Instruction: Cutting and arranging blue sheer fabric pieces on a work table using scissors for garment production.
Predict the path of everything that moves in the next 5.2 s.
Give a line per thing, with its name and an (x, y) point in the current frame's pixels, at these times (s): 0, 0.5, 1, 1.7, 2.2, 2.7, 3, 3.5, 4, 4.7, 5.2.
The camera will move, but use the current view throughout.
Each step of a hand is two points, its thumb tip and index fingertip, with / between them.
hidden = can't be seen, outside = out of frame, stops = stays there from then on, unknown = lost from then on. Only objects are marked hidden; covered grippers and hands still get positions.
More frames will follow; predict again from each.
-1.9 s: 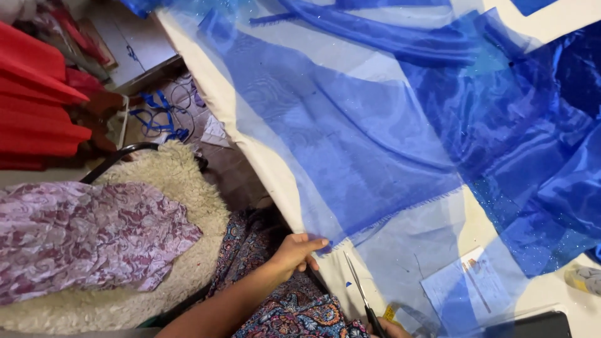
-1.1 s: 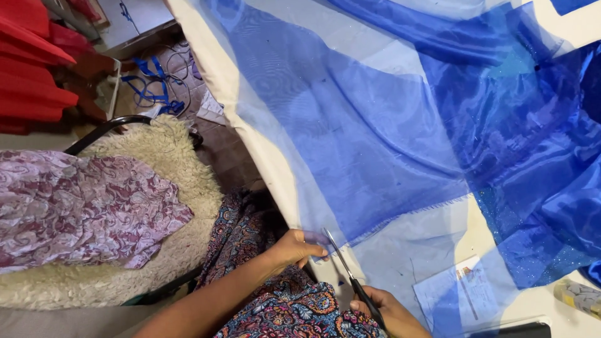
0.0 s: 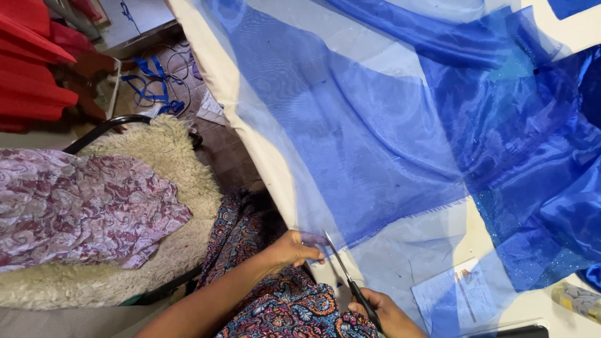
black-handled scissors: (349, 280) (348, 281) (348, 282) (361, 301) (351, 293) stops
left hand: (321, 258)/(328, 247) (322, 259)/(328, 247) (322, 260)/(328, 248) (318, 261)/(321, 253) (320, 261)/(324, 255) (324, 252)/(317, 248) (319, 247)/(316, 245) (316, 249)/(313, 247) (316, 249)/(313, 246) (314, 250)/(313, 246) (319, 256)/(315, 240)
right hand: (350, 305)/(343, 296) (351, 306)/(343, 300) (349, 306)/(340, 303) (364, 329)/(362, 308) (355, 279)/(352, 282) (325, 239)/(338, 237) (325, 241)/(338, 238) (325, 241)/(332, 238) (319, 244)/(319, 253) (327, 257)/(327, 264) (326, 255)/(334, 248)

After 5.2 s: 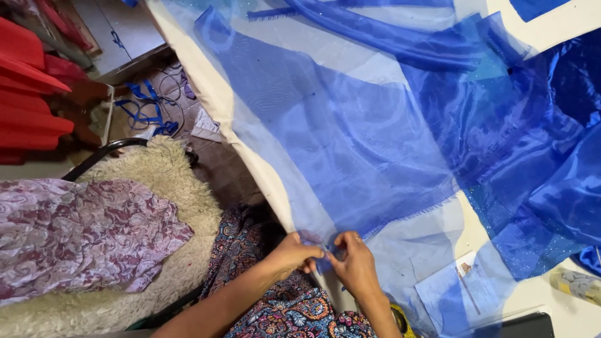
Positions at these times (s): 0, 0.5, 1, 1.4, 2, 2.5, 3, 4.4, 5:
left hand: (323, 257)/(317, 242) (325, 249)/(325, 249) (323, 251)/(320, 246) (323, 248)/(319, 248) (318, 256)/(312, 249) (319, 241)/(321, 243) stops
right hand: (329, 257)/(336, 249) (328, 249)/(332, 241) (330, 249)/(335, 245) (327, 249)/(333, 247) (331, 248)/(334, 246) (330, 257)/(334, 250) (323, 255)/(321, 251) (327, 249)/(322, 253) (328, 249)/(320, 246)

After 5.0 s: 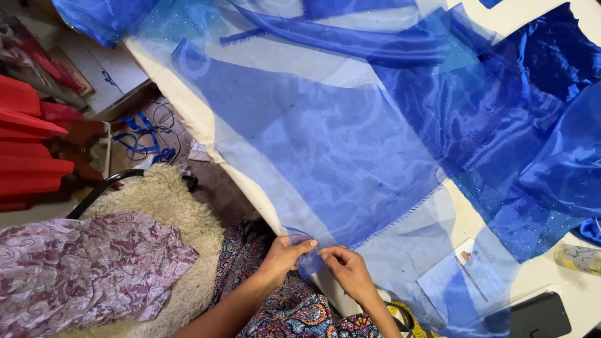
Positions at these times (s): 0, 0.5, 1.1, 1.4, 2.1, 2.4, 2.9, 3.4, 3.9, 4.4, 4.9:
left hand: (317, 245)/(316, 242) (318, 247)/(320, 247) (317, 249)/(318, 247) (317, 247)/(318, 246) (316, 249)/(314, 247) (315, 242)/(311, 243) (312, 237)/(312, 236) (303, 218)/(301, 217) (305, 225)/(303, 217) (290, 197)/(291, 198) (271, 182)/(271, 181)
right hand: (325, 255)/(317, 253) (321, 253)/(315, 255) (319, 253)/(316, 260) (319, 255)/(315, 256) (322, 255)/(318, 258) (322, 251)/(317, 255) (321, 243)/(317, 245) (319, 248)/(315, 251) (322, 251)/(317, 256) (323, 253)/(319, 259) (326, 257)/(320, 263)

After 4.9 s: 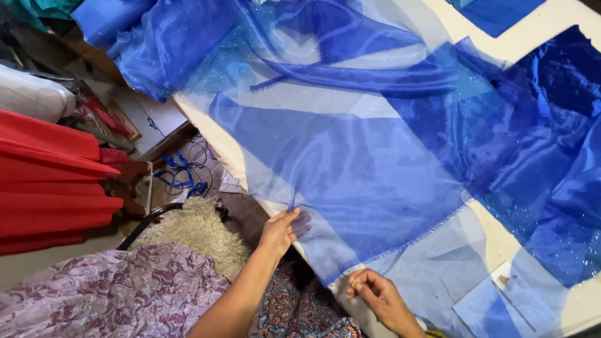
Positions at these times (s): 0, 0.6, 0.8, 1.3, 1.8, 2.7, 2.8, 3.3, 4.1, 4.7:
left hand: (300, 211)/(300, 209) (330, 256)/(329, 249) (331, 256)/(330, 249) (335, 253)/(331, 250) (311, 221)/(311, 219) (306, 226)/(307, 222) (303, 221)/(303, 217) (293, 203)/(292, 201) (290, 199)/(290, 196) (292, 194)/(293, 194)
right hand: (358, 283)/(352, 289) (353, 278)/(353, 283) (337, 287)/(346, 291) (332, 261)/(330, 261) (338, 265)/(339, 269) (339, 266)/(340, 271) (338, 267)/(337, 269) stops

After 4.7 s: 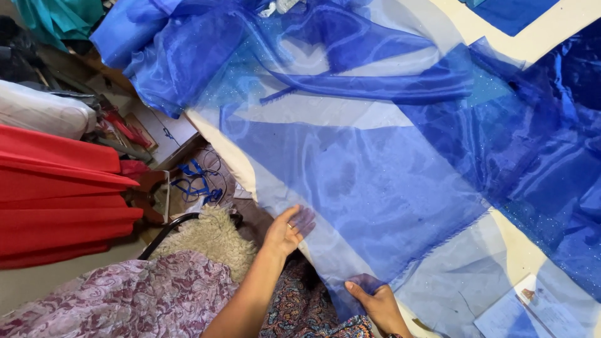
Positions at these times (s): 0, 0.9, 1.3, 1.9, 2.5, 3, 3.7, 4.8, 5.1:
left hand: (300, 208)/(301, 208) (282, 191)/(285, 186) (268, 177)/(270, 170) (248, 150)/(253, 149) (270, 188)/(265, 186) (268, 186)/(263, 184) (241, 155)/(235, 157) (341, 296)/(341, 294) (342, 297)/(341, 291)
right hand: (346, 282)/(345, 285) (348, 282)/(348, 284) (349, 280)/(349, 282) (350, 281)/(348, 279) (340, 284)/(340, 279) (343, 286)/(343, 288) (342, 284)/(343, 281) outside outside

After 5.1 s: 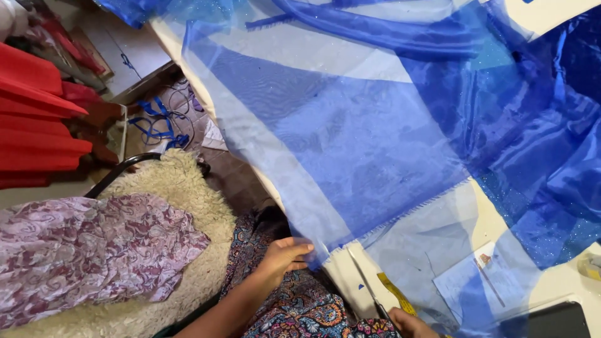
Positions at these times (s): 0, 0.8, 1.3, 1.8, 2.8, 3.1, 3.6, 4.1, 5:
black-handled scissors: (377, 302) (333, 257) (331, 256) (324, 243) (312, 223) (307, 218) (301, 211) (295, 203) (281, 183)
left hand: (312, 249)/(311, 243) (317, 255)/(319, 238) (316, 258)/(319, 238) (314, 258)/(317, 236) (305, 257)/(305, 248) (303, 256)/(305, 246) (301, 260)/(302, 249) (296, 263)/(299, 256) (287, 260)/(294, 256)
right hand: outside/(387, 324) (332, 279)/(323, 278) (331, 279)/(330, 286) (323, 268)/(323, 274) (311, 249)/(314, 256) (306, 243)/(310, 248) (300, 237)/(302, 243) (294, 229)/(299, 234) (282, 210)/(293, 219)

